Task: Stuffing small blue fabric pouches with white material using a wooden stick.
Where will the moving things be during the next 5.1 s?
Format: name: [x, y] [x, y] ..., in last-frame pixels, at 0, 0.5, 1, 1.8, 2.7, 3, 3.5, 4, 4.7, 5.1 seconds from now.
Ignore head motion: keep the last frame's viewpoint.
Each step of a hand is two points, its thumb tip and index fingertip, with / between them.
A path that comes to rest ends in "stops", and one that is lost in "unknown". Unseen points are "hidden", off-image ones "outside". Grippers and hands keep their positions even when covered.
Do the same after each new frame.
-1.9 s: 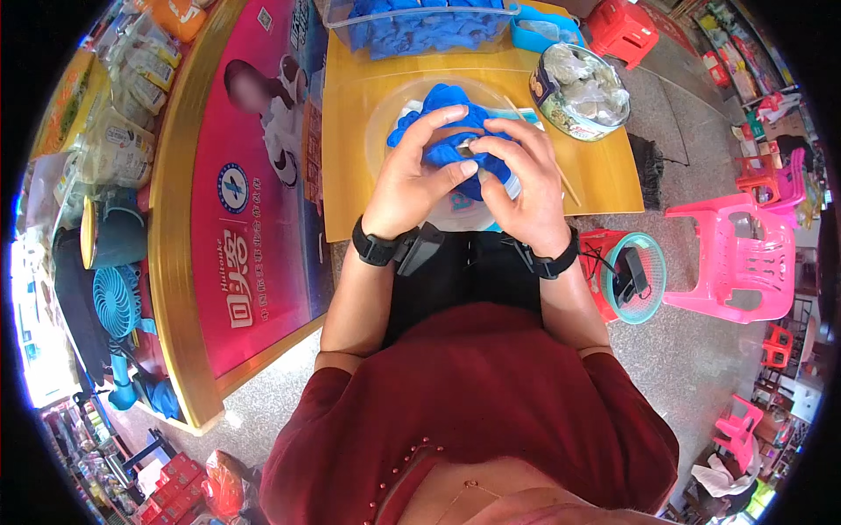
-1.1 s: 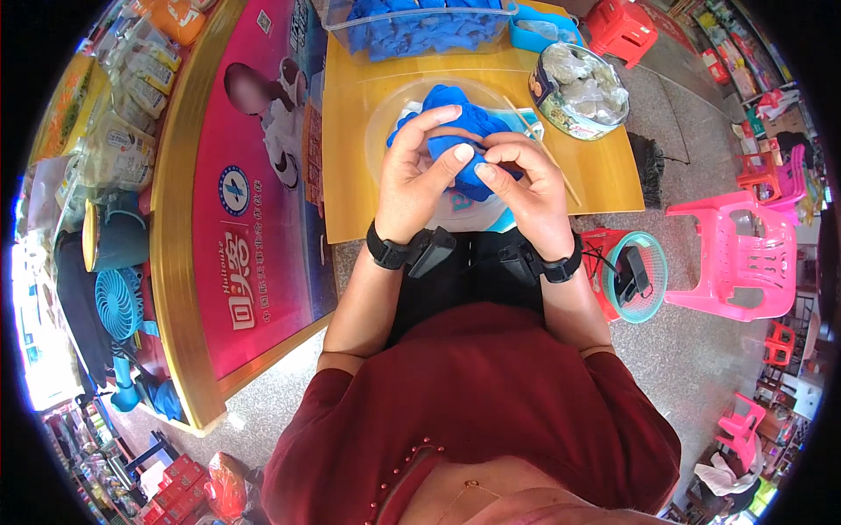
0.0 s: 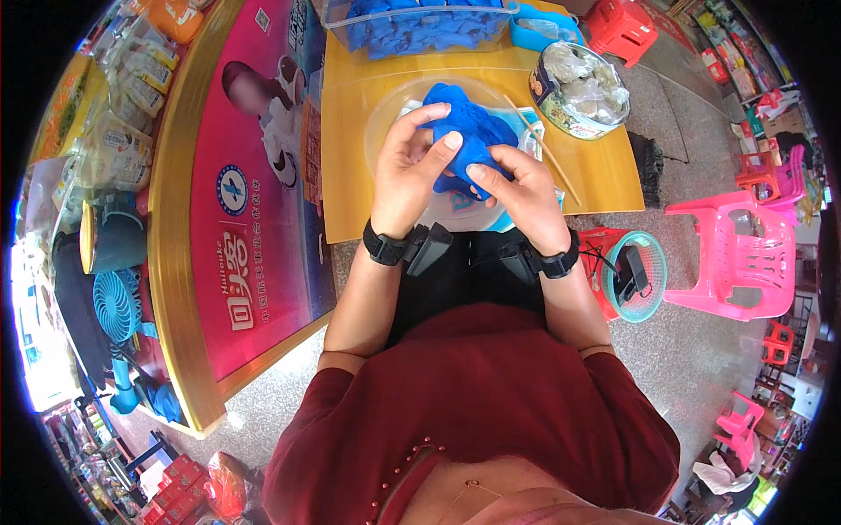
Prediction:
small blue fabric pouch: [465, 154] [438, 111] hidden hidden hidden hidden hidden hidden hidden hidden
small blue fabric pouch: hidden hidden hidden [457, 135] [433, 127] [448, 149] [449, 139] [442, 146] [452, 146] [455, 148]
left hand: [456, 139]/[449, 111] [396, 124]/[383, 95] [373, 116]/[365, 99] [435, 135]/[433, 125] [402, 117]/[398, 109] [427, 131]/[418, 114] [434, 132]/[419, 101] [427, 129]/[413, 107] [455, 140]/[444, 122] [449, 139]/[439, 126]
right hand: [472, 170]/[473, 168] [452, 122]/[471, 131] outside [465, 150]/[489, 143] [456, 139]/[450, 124] [468, 125]/[463, 121] [467, 142]/[461, 103] [457, 140]/[467, 159] [465, 137]/[458, 144] [463, 145]/[464, 142]

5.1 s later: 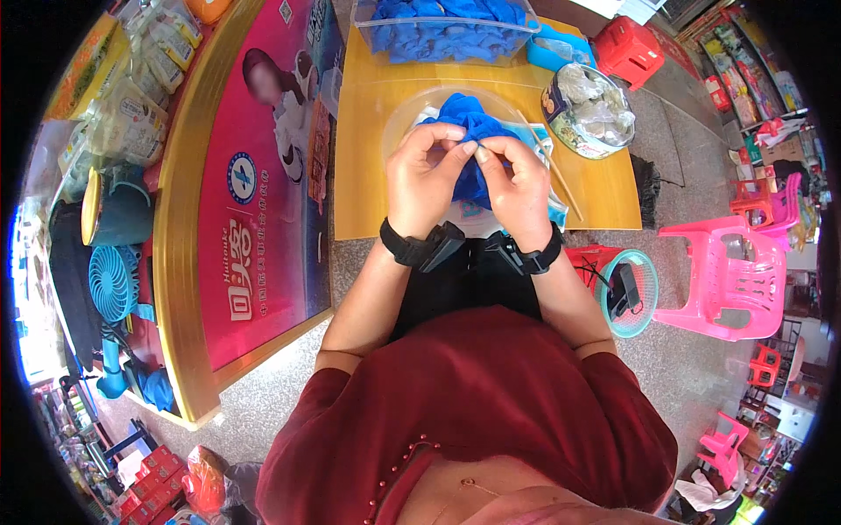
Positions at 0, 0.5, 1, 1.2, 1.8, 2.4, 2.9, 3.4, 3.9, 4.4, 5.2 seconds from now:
small blue fabric pouch: [472, 155] [467, 139] [463, 139] [454, 142] [462, 160] [467, 161] [442, 151] [457, 151] [480, 164] [460, 167] [447, 142]
wooden stick: [551, 164] [551, 164] [551, 164] [551, 164] [551, 164] [551, 164] [551, 164] [551, 164] [551, 164] [551, 164] [561, 132]
left hand: [467, 146]/[458, 132] [456, 142]/[447, 121] [466, 155]/[459, 129] [451, 146]/[434, 119] [451, 138]/[453, 119] [474, 163]/[472, 132] [446, 146]/[441, 119] [448, 141]/[432, 110] [473, 160]/[482, 144] [466, 146]/[450, 108] [423, 117]/[453, 120]
right hand: [480, 152]/[481, 150] [475, 146]/[467, 147] [474, 147]/[469, 149] [468, 152]/[463, 155] [474, 149]/[472, 141] [484, 155]/[482, 156] [458, 167]/[467, 169] [474, 154]/[479, 157] [502, 142]/[502, 149] [469, 174]/[475, 162] [568, 167]/[569, 164]

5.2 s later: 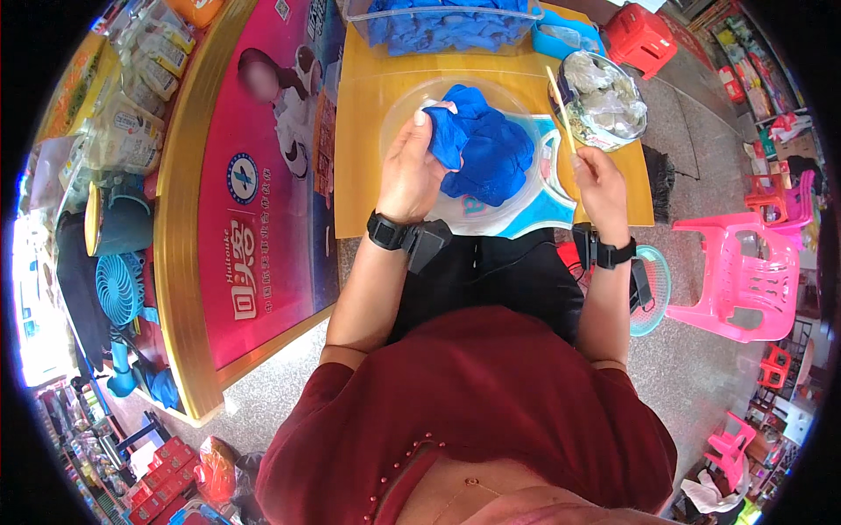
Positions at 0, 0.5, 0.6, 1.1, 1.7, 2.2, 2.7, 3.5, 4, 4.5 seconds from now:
small blue fabric pouch: [445, 136] [434, 133] [433, 132] [441, 140] [434, 120] [421, 117] [440, 129] [437, 134] [448, 149] [448, 148]
wooden stick: [566, 123] [502, 148] [498, 152] [485, 167] [473, 176] [468, 179] [470, 174] [478, 172] [486, 168] [479, 166]
left hand: [418, 112]/[451, 113] [401, 108]/[436, 105] [401, 108]/[435, 105] [445, 122]/[466, 134] [430, 116]/[436, 145] [431, 115]/[447, 120] [441, 124]/[455, 118] [425, 115]/[435, 123] [461, 135]/[466, 141] [450, 130]/[468, 137]
right hand: [576, 160]/[577, 156] [543, 176]/[540, 172] [540, 178]/[539, 175] [505, 184]/[500, 173] [488, 189]/[476, 198] [484, 190]/[472, 203] [485, 185]/[468, 197] [496, 188]/[485, 190] [501, 181]/[502, 170] [496, 179]/[488, 178]

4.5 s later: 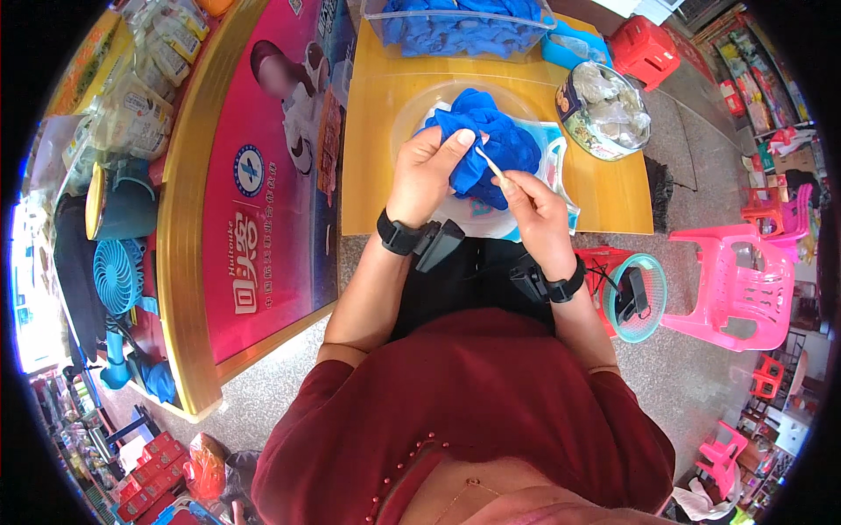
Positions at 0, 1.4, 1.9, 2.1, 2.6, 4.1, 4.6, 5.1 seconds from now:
small blue fabric pouch: [461, 150] [436, 146] [454, 147] [452, 141] [455, 158] [455, 135] [445, 142] [437, 135]
wooden stick: [494, 168] [473, 178] [473, 190] [485, 180] [492, 175] [497, 168] [487, 171] [470, 186]
left hand: [465, 132]/[480, 139] [425, 113]/[432, 107] [442, 124]/[449, 121] [434, 116]/[442, 113] [466, 134]/[470, 141] [481, 141]/[473, 151] [427, 114]/[445, 122] [440, 114]/[452, 116]
right hand: [506, 183]/[497, 181] [484, 192]/[468, 200] [486, 188]/[469, 205] [494, 187]/[477, 195] [502, 186]/[500, 178] [510, 182]/[499, 185] [501, 185]/[486, 193] [494, 195]/[482, 209]

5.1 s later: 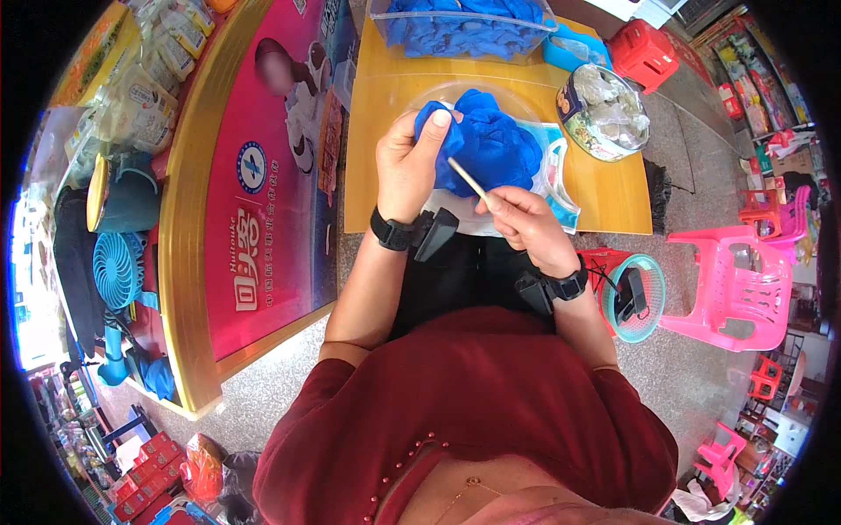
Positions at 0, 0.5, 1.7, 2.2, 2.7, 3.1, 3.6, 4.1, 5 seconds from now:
small blue fabric pouch: [442, 134] [452, 146] [463, 171] [488, 173] [495, 164] [494, 168] [460, 148] [437, 140] [438, 145]
wooden stick: [473, 185] [484, 158] [520, 141] [504, 136] [544, 109] [521, 110] [508, 122] [486, 169] [491, 177]
left hand: [444, 113]/[456, 116] [429, 109]/[440, 99] [464, 130]/[467, 121] [488, 170]/[490, 149] [478, 145]/[487, 150] [493, 149]/[498, 144] [440, 111]/[459, 124] [412, 106]/[434, 112] [422, 109]/[443, 113]
right hand: [496, 194]/[484, 208] [504, 187]/[490, 192] [519, 179]/[531, 167] [519, 175]/[519, 167] [531, 156]/[523, 142] [498, 159]/[503, 169] [528, 159]/[508, 173] [514, 196]/[501, 213] [518, 202]/[507, 215]

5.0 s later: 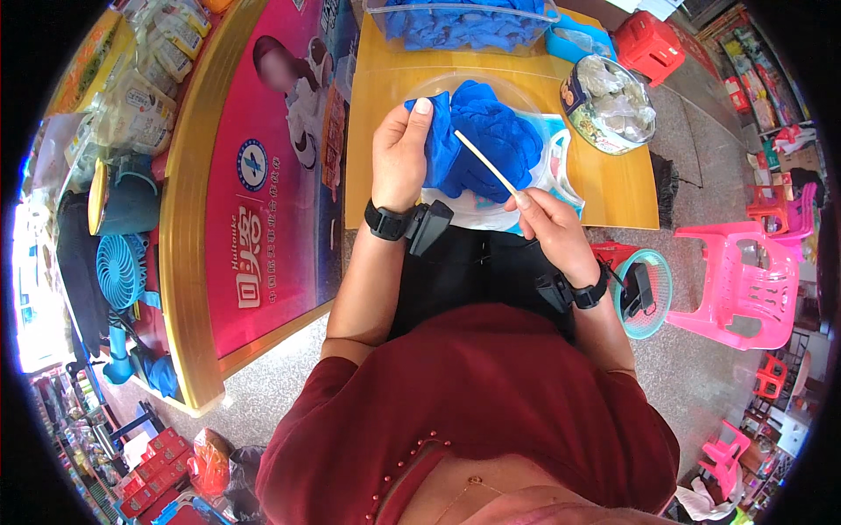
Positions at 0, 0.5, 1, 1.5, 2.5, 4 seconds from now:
small blue fabric pouch: [438, 139] [438, 140] [459, 146] [463, 145] [452, 148] [455, 144]
left hand: [421, 103]/[442, 106] [428, 106]/[443, 114] [454, 114]/[470, 134] [457, 115]/[482, 125] [438, 109]/[442, 108] [443, 108]/[457, 122]
right hand: [520, 196]/[510, 210] [519, 202]/[509, 215] [509, 195]/[500, 210] [495, 180]/[490, 175] [489, 182]/[475, 198] [543, 151]/[541, 128]

